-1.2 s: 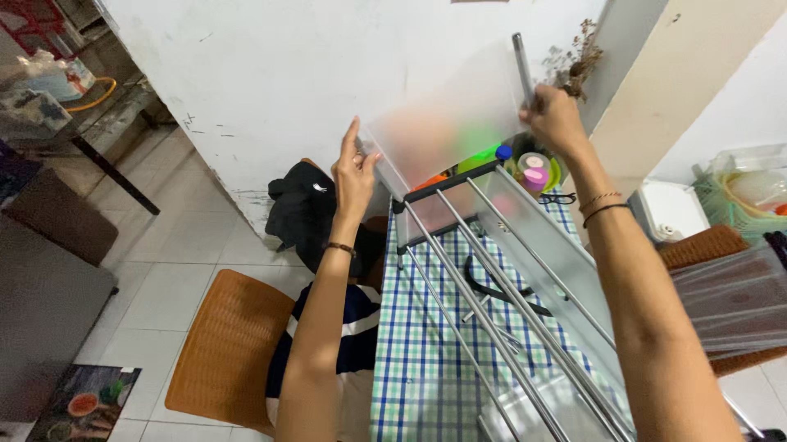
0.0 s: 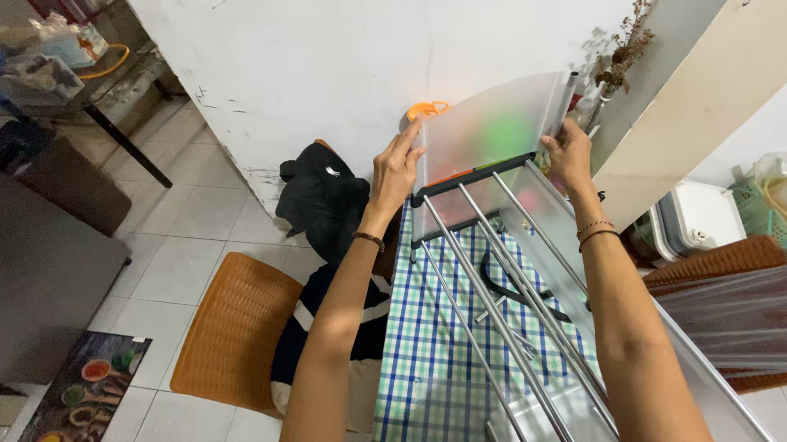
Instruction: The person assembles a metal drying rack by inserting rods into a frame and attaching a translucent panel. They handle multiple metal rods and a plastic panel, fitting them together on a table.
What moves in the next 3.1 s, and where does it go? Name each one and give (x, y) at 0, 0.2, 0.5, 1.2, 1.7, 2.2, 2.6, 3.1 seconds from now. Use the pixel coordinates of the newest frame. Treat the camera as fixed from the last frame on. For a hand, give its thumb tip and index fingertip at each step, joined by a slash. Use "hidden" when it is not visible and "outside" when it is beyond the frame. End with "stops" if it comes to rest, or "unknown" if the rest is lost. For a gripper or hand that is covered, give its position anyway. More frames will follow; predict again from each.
left hand: (421, 148)/(418, 113) (421, 144)/(419, 111) (418, 143)/(417, 111) (418, 148)/(418, 115) (417, 148)/(416, 117) (419, 148)/(419, 114) (415, 153)/(402, 141) (414, 157)/(403, 151)
right hand: (541, 139)/(549, 128) (538, 139)/(543, 125) (532, 140)/(534, 125) (528, 142)/(529, 128) (527, 145)/(526, 132) (527, 146)/(527, 133) (545, 100)/(551, 86) (551, 91)/(551, 88)

